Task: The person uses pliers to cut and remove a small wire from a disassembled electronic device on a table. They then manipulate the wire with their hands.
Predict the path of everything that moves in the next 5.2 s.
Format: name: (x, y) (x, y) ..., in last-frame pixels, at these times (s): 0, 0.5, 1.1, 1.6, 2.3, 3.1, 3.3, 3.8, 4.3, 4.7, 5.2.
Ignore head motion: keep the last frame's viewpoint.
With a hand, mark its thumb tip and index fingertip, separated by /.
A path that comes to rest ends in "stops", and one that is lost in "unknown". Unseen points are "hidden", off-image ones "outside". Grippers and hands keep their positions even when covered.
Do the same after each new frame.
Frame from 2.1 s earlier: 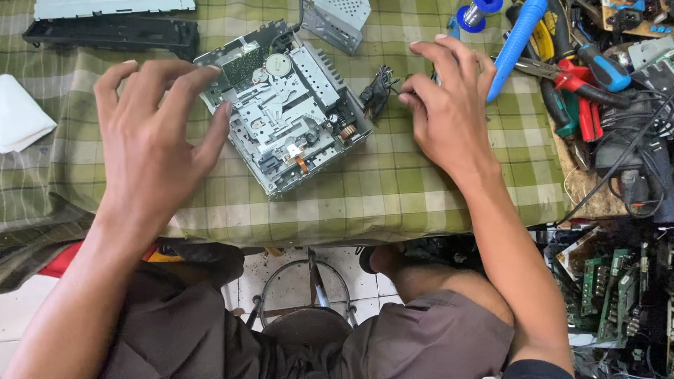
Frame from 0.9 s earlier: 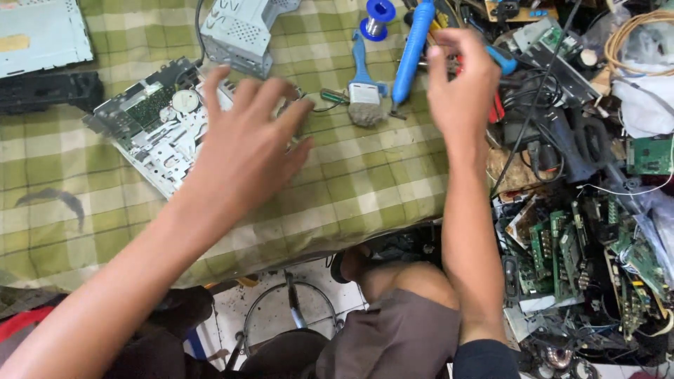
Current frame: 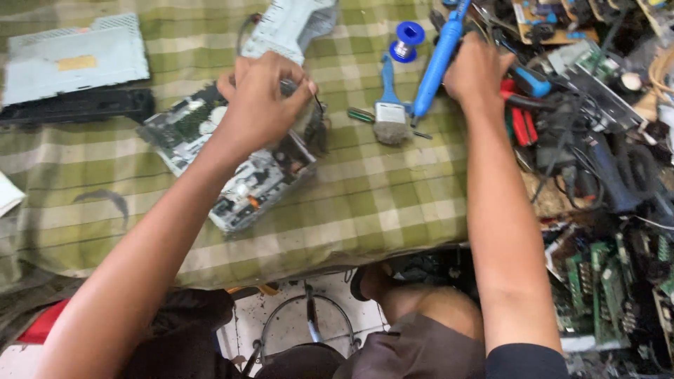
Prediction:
yellow and black cutting pliers: (472, 31) (477, 2) (363, 94) (346, 130) (343, 130) (363, 137) (365, 138) (369, 133) (348, 167) (305, 167) (305, 167)
small black wire piece: hidden hidden (280, 107) (285, 104) (286, 105) (266, 104) (260, 104) (241, 103) (218, 190) (228, 215) (255, 197)
left hand: (316, 83)/(306, 103) (286, 97)/(283, 106) (277, 97)/(274, 104) (284, 93)/(278, 99) (291, 96)/(282, 104) (303, 115)/(291, 115) (305, 118)/(293, 115) (230, 95)/(236, 99) (200, 201)/(210, 182) (220, 220)/(233, 207) (243, 220)/(247, 199)
right hand: (455, 61)/(461, 53) (485, 16)/(501, 16) (372, 114)/(354, 92) (338, 147)/(362, 155) (339, 143)/(358, 148) (376, 145)/(377, 133) (377, 152)/(379, 139) (371, 149)/(383, 127) (347, 187)/(353, 139) (257, 191)/(239, 170) (269, 195)/(272, 186)

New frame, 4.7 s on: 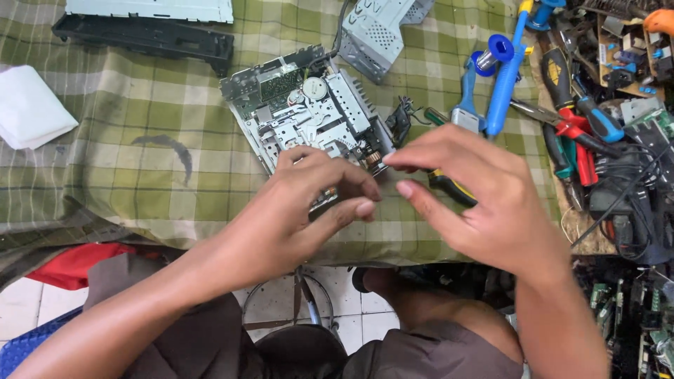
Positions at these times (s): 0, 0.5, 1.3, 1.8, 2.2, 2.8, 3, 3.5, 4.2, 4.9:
yellow and black cutting pliers: (447, 182) (447, 182) (448, 176) (482, 158) (414, 195) (410, 192) (411, 195) (412, 193) (457, 195) (446, 164)
small black wire piece: (375, 207) (390, 191) (372, 159) (353, 157) (350, 168) (355, 178) (355, 179) (366, 191) (371, 189) (340, 169)
left hand: (373, 213)/(375, 199) (382, 215)/(380, 191) (372, 164)/(364, 152) (353, 166)/(351, 159) (348, 181)/(345, 174) (352, 191)/(354, 183) (352, 194)/(355, 185) (363, 206)/(362, 191) (367, 203)/(372, 192) (340, 179)/(342, 168)
right hand: (397, 187)/(389, 161) (402, 192)/(408, 183) (438, 192)/(453, 171) (513, 180)/(485, 171) (415, 228)/(427, 206) (415, 226)/(424, 207) (415, 230)/(427, 211) (412, 200)/(402, 179) (436, 190)/(445, 181) (428, 173)/(447, 152)

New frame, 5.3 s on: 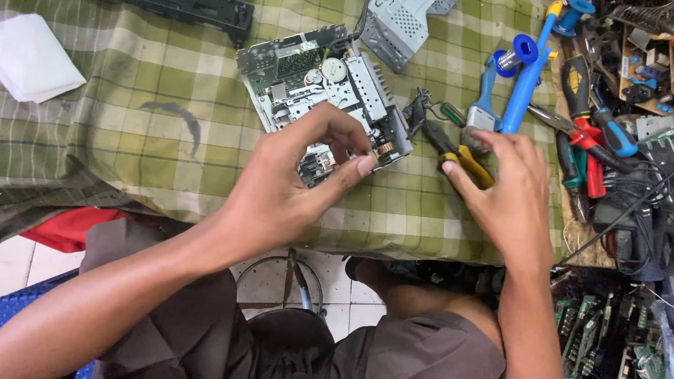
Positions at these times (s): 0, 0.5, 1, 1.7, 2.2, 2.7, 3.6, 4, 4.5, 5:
yellow and black cutting pliers: (459, 159) (464, 162) (464, 162) (464, 162) (464, 162) (464, 162) (464, 162) (470, 163) (493, 146) (478, 166)
small black wire piece: (373, 155) (402, 199) (398, 209) (374, 173) (380, 180) (382, 190) (387, 203) (388, 196) (392, 175) (369, 154)
left hand: (367, 168)/(367, 151) (398, 208)/(391, 192) (395, 200)/(381, 205) (363, 179)/(349, 185) (374, 183)/(352, 185) (381, 200)/(366, 187) (378, 218)/(382, 204) (380, 207)/(379, 195) (387, 189)/(394, 169) (363, 165)/(363, 160)
right hand: (451, 167)/(473, 134) (409, 201)/(411, 195) (406, 207)/(410, 211) (452, 176)/(453, 163) (454, 171)/(454, 170) (431, 197)/(432, 190) (417, 196)/(415, 197) (470, 175)/(488, 155) (505, 164)/(504, 164) (470, 190)/(456, 174)

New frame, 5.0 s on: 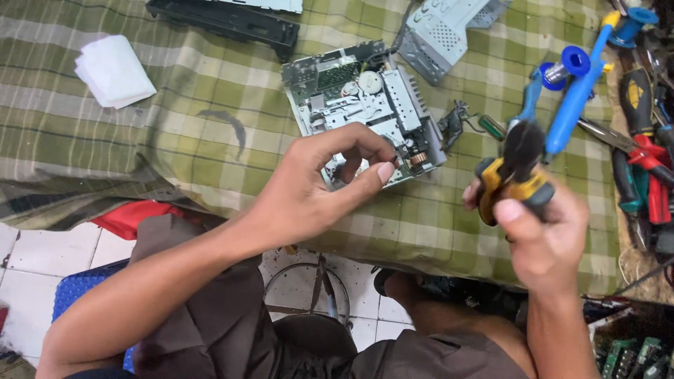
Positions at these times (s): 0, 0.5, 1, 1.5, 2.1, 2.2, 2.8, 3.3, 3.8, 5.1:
yellow and black cutting pliers: (511, 179) (444, 189) (445, 192) (445, 193) (447, 199) (449, 201) (448, 197) (445, 193) (443, 195) (437, 199)
small black wire piece: (395, 161) (384, 163) (383, 170) (384, 170) (388, 182) (389, 186) (386, 183) (381, 183) stops
left hand: (389, 171)/(389, 167) (372, 174)/(381, 162) (373, 180)/(381, 175) (377, 183)/(378, 174) (379, 191)/(382, 187) (382, 195)/(381, 193) (377, 192)/(380, 188) (375, 191)/(369, 185) (375, 188)/(370, 182) (378, 194)/(372, 188)
right hand: (501, 203)/(488, 187) (420, 194)/(458, 202) (421, 196)/(459, 204) (422, 198)/(460, 208) (434, 205)/(441, 185) (436, 205)/(442, 184) (437, 183)/(463, 203) (424, 195)/(454, 214) (417, 198)/(447, 217) (417, 206)/(463, 214)

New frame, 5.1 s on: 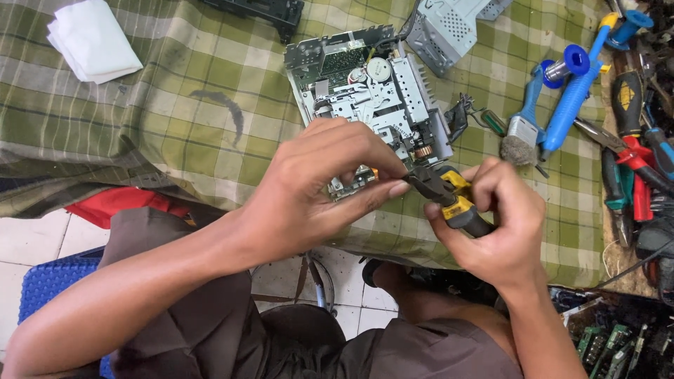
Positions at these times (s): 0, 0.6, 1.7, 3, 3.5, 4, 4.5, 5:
small black wire piece: (408, 179) (413, 195) (409, 190) (403, 191) (403, 192) (400, 188) (400, 188) (403, 195)
left hand: (405, 192)/(399, 186) (412, 206)/(407, 193) (406, 205)/(404, 192) (396, 201)/(397, 198) (398, 205)/(394, 202) (397, 197)/(390, 197) (399, 197)/(389, 197) (400, 205)/(389, 203)
right hand: (432, 203)/(481, 213) (441, 201)/(448, 184) (427, 202)/(465, 223) (436, 210)/(453, 197) (431, 207)/(467, 224) (426, 205)/(464, 223) (432, 205)/(473, 228) (447, 214)/(452, 203)

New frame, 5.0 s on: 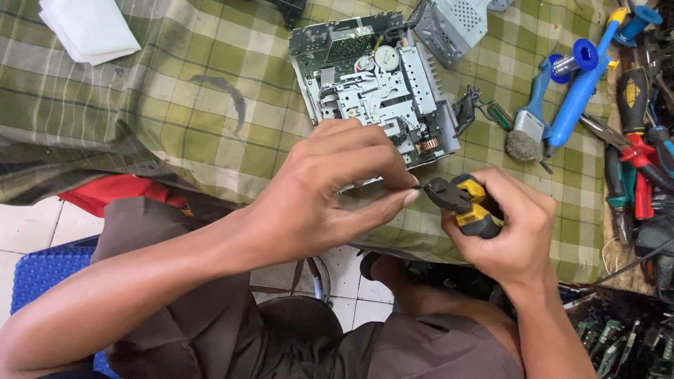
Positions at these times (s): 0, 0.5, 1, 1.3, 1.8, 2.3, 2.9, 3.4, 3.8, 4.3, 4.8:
yellow and black cutting pliers: (468, 203) (467, 199) (464, 194) (467, 195) (467, 197) (469, 203) (554, 171) (479, 197) (470, 197) (469, 194) (468, 201)
small black wire piece: (418, 188) (417, 182) (418, 181) (421, 178) (421, 181) (422, 184) (417, 199) (425, 176) stops
left hand: (415, 199)/(402, 197) (413, 192)/(406, 190) (413, 188)/(410, 191) (412, 189)/(415, 189) (413, 186)/(419, 182) (417, 192)/(421, 184) (403, 207)/(401, 213) (415, 179)/(425, 188) (413, 182)/(424, 190) (412, 177)/(417, 185) (414, 179)/(423, 179)
right hand: (455, 209)/(461, 197) (442, 193)/(486, 226) (437, 197)/(472, 216) (437, 198)/(472, 216) (438, 202)/(472, 215) (445, 202)/(477, 158) (528, 159)/(561, 158) (455, 188)/(489, 218) (442, 194)/(468, 214) (441, 196)/(468, 210) (446, 193)/(483, 224)

